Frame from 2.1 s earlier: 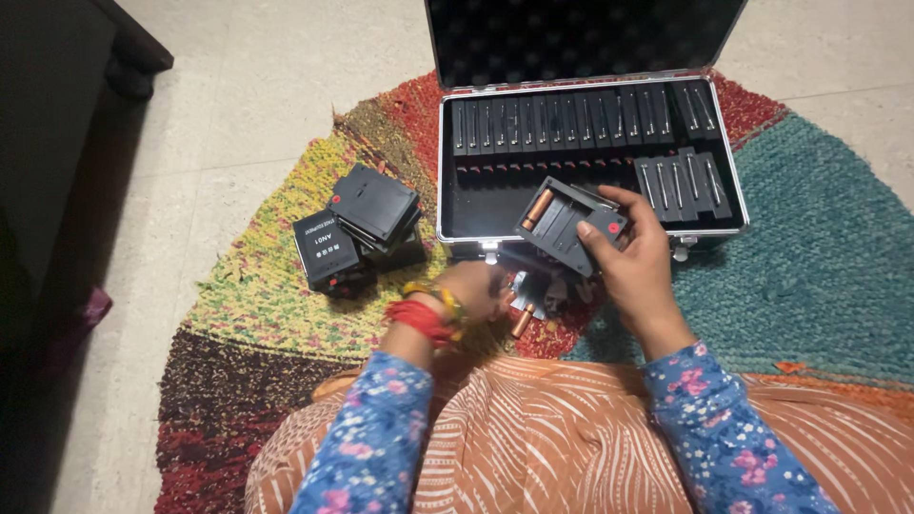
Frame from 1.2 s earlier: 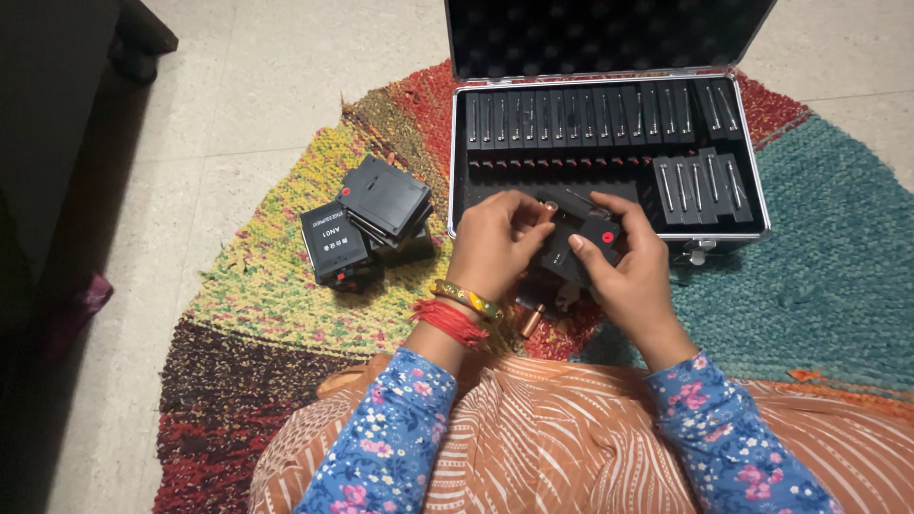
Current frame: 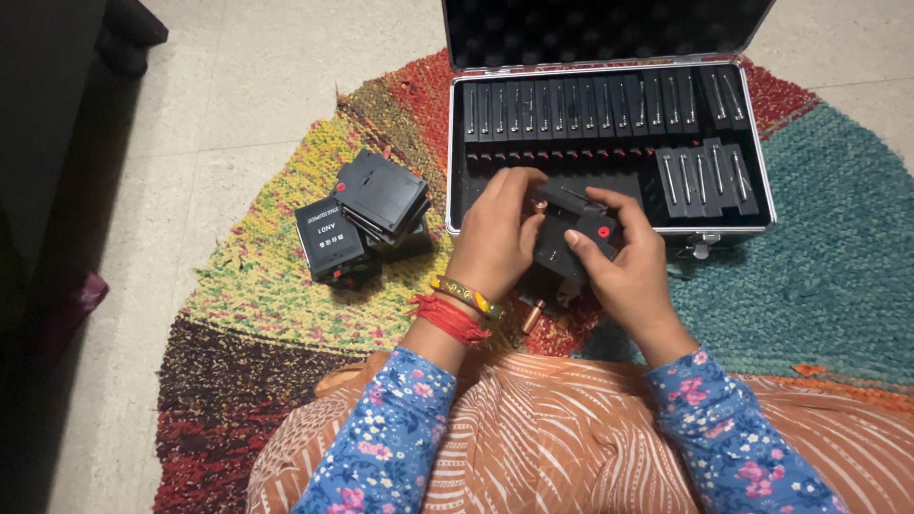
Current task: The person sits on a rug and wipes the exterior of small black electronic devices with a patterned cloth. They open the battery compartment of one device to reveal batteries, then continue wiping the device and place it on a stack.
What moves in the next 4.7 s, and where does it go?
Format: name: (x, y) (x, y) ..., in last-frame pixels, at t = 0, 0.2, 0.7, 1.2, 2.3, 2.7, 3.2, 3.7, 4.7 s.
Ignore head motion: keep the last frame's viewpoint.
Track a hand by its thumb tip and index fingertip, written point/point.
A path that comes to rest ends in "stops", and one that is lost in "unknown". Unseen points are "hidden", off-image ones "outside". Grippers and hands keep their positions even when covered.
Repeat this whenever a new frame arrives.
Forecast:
black AN01 device with antenna: (570, 230) (572, 233) (573, 232) (581, 231) (590, 211) (592, 210) (593, 210) (590, 217) (575, 227)
copper AA battery: (538, 207) hidden hidden hidden (570, 199) (573, 198) (575, 199) (567, 196) (551, 216)
copper AA battery: (533, 317) (533, 317) (533, 317) hidden hidden hidden hidden (563, 206) (560, 222)
left hand: (536, 217)/(537, 181) (542, 217)/(543, 200) (544, 221)/(545, 205) (549, 233)/(559, 195) (546, 316)/(526, 297) (534, 324)/(521, 304) (550, 262)/(546, 254) (562, 230)/(553, 226) (515, 235)/(504, 235)
right hand: (571, 235)/(588, 193) (567, 235)/(584, 193) (568, 235)/(585, 195) (578, 228)/(599, 194) (602, 212)/(628, 177) (604, 212)/(629, 178) (604, 211)/(629, 179) (590, 219)/(614, 183) (584, 230)/(602, 194)

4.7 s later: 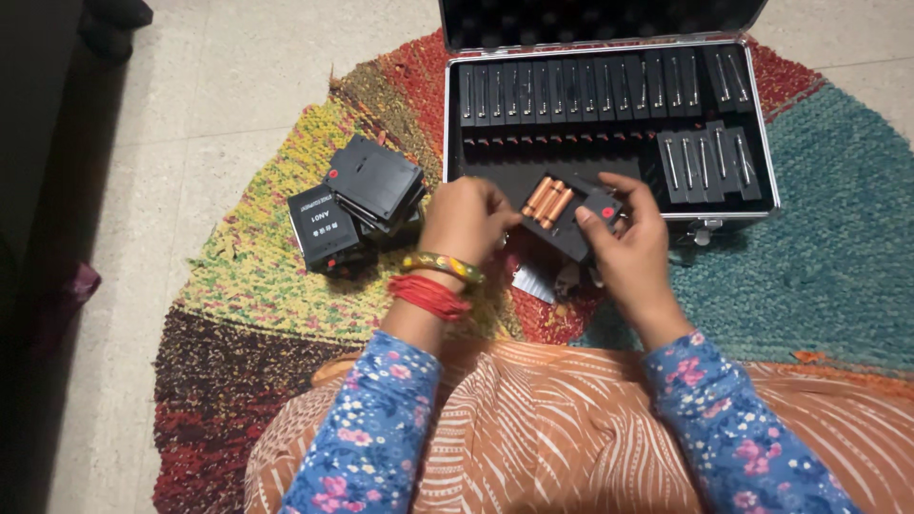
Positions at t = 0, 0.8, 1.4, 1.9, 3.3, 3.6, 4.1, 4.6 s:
black AN01 device with antenna: (573, 213) (577, 220) (570, 234) (562, 237) (585, 228) (587, 212) (594, 203) (588, 203)
copper AA battery: (548, 201) (558, 209) (549, 222) (539, 224) hidden hidden (572, 193) (567, 191)
copper AA battery: (557, 207) (567, 224) (557, 236) (545, 239) hidden hidden (582, 203) (577, 201)
copper AA battery: hidden hidden (521, 239) (532, 230) hidden hidden (593, 207) (588, 206)
left hand: (512, 221)/(501, 221) (491, 256)/(488, 253) (505, 234)/(514, 229) (525, 212)/(517, 207) (570, 227)/(577, 203) (566, 232)/(579, 203) (522, 220)/(522, 218) (523, 266)/(523, 265)
right hand: (581, 215)/(601, 180) (592, 223)/(614, 190) (577, 235)/(598, 198) (571, 236)/(582, 199) (585, 221)/(596, 183) (591, 213)/(603, 175) (606, 201)/(632, 168) (604, 207)/(630, 170)

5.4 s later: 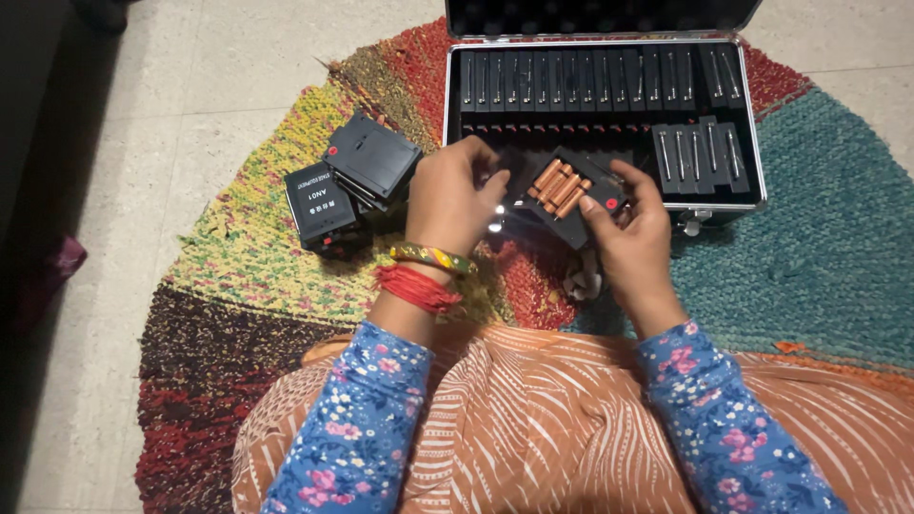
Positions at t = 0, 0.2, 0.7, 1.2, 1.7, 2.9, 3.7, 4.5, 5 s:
black AN01 device with antenna: (576, 197) (572, 195) (569, 192) (571, 189) (576, 182) (562, 193) (550, 169) (517, 201) (523, 192)
small patterned cloth: (583, 281) (583, 281) (583, 281) (583, 281) (583, 281) (583, 281) (583, 281) (520, 244) (520, 193)
black battery cover: (510, 178) (513, 173) (530, 174) (548, 172) (557, 172) (554, 189) (543, 167) hidden hidden
left hand: (506, 174)/(491, 165) (518, 169)/(504, 166) (529, 179)/(516, 167) (556, 188)/(543, 186) (553, 202)/(548, 199) (551, 186)/(534, 169) (518, 163)/(524, 167) (512, 197)/(514, 185) (499, 185)/(512, 185)
right hand: (584, 199)/(609, 163) (575, 203)/(601, 164) (565, 209)/(592, 169) (568, 205)/(594, 166) (573, 200)/(600, 161) (587, 193)/(595, 162) (591, 215)/(595, 206) (546, 241)/(536, 176) (524, 209)/(553, 129)

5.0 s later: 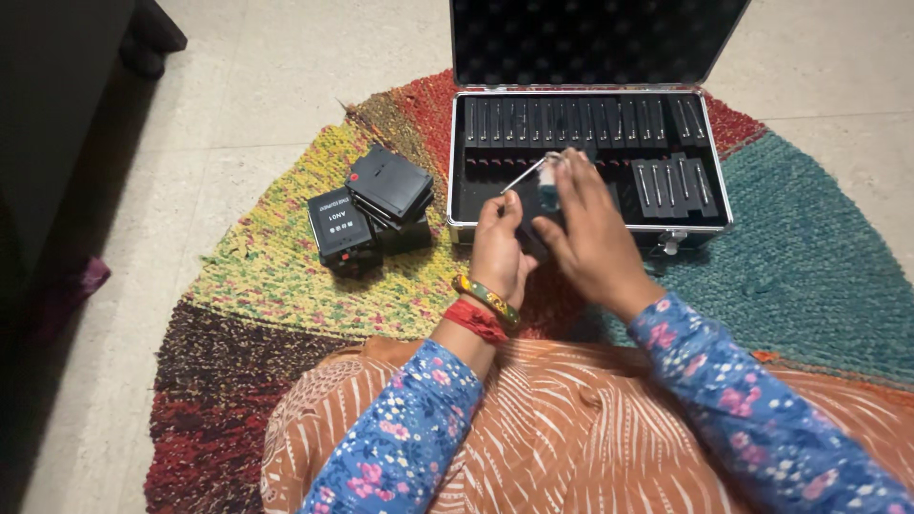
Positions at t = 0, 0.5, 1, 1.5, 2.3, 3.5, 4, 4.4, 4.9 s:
black AN01 device with antenna: (531, 211) (542, 207) (520, 203) (522, 201) (507, 199) (542, 218) (537, 217) (536, 219) (546, 225)
small patterned cloth: (550, 180) (568, 172) (535, 198) (539, 189) (535, 171) (598, 206) (625, 188) (616, 200) (614, 204)
left hand: (510, 204)/(521, 205) (507, 183)/(526, 193) (488, 185)/(531, 190) (494, 172)/(535, 170) (476, 176)/(522, 157) (513, 190)/(562, 172) (507, 189)/(557, 171) (516, 192)/(555, 172) (534, 202)/(569, 185)
right hand: (535, 220)/(560, 154) (577, 197)/(583, 154) (552, 223)/(541, 188) (551, 227)/(538, 185) (554, 231)/(533, 191) (612, 172)/(598, 177) (656, 165)/(638, 164) (589, 191)/(601, 193) (579, 194)/(585, 190)

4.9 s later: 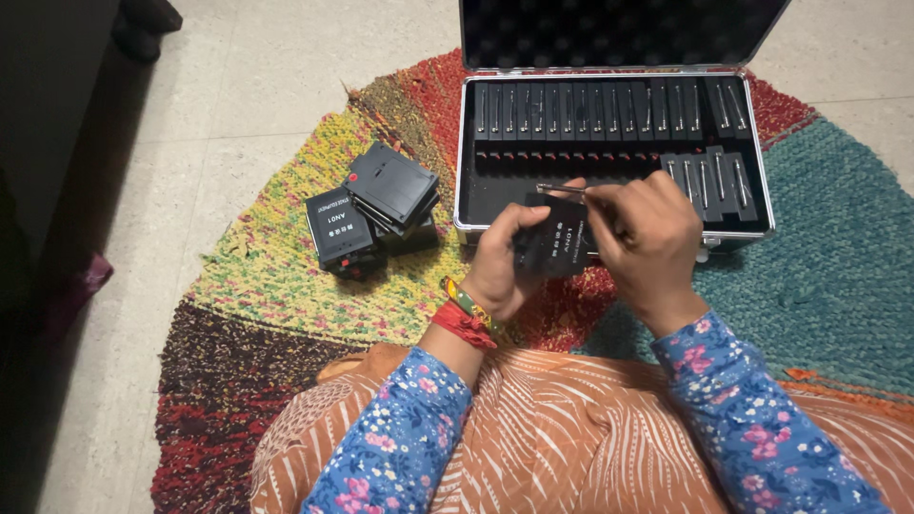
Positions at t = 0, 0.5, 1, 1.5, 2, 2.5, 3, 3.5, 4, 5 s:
black AN01 device with antenna: (551, 234) (555, 237) (570, 233) (568, 224) (573, 226) (573, 243) (568, 236) (528, 211) stops
small patterned cloth: (629, 211) (627, 216) (625, 220) (635, 197) (640, 200) (648, 204) (656, 202) (621, 220) (603, 242) (598, 257)
left hand: (538, 209)/(578, 188) (535, 206)/(581, 194) (559, 205)/(568, 183) (558, 204)/(563, 180) (566, 210)/(573, 185) (561, 212)/(567, 195) (568, 227)/(563, 205) (521, 188)/(512, 171) (516, 187)/(510, 171) (514, 187)/(510, 175)
right hand: (589, 200)/(595, 197) (588, 203)/(599, 197) (596, 196)/(606, 193) (598, 200)/(599, 185) (607, 198)/(609, 196) (617, 204)/(617, 197) (632, 187)/(630, 184) (594, 230)/(593, 225) (584, 239)/(577, 241) (574, 241)/(579, 248)

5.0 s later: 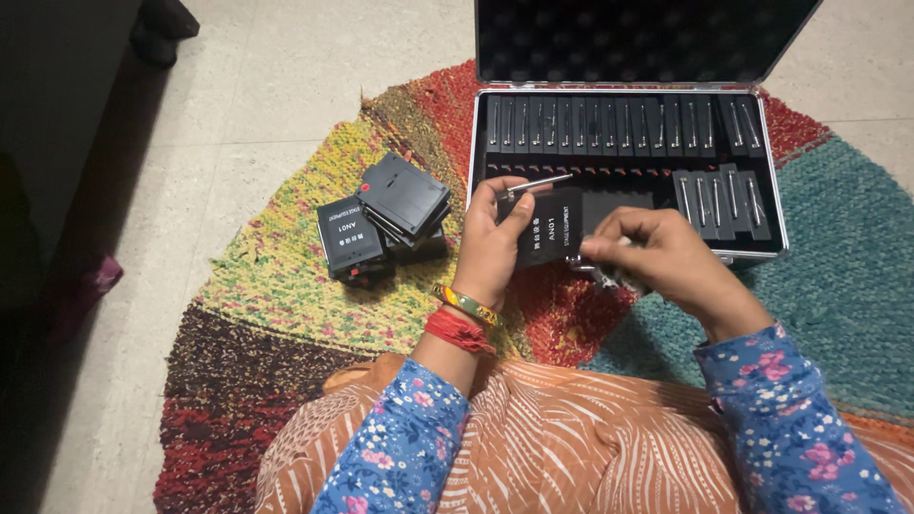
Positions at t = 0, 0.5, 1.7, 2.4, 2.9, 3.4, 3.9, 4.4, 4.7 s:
black AN01 device with antenna: (546, 224) (557, 213) (552, 229) (542, 218) (400, 234) (321, 251) (325, 245) (328, 255) (328, 255)
small patterned cloth: (614, 268) hidden (583, 186) (560, 269) (470, 242) (390, 258) (395, 249) (419, 249) (482, 243)
left hand: (530, 196)/(526, 184) (532, 196)/(532, 184) (514, 201)/(521, 188) (498, 204)/(494, 200) (404, 232)/(393, 211) (344, 244)/(344, 243) (343, 250)/(342, 244) (343, 251)/(302, 251) (427, 237)/(387, 199)
right hand: (590, 252)/(594, 259) (566, 260)/(539, 216) (605, 243)/(585, 190) (567, 260)/(549, 226) (454, 250)/(455, 228) (373, 267)/(373, 239) (385, 262)/(388, 235) (414, 256)/(411, 233) (477, 251)/(472, 226)

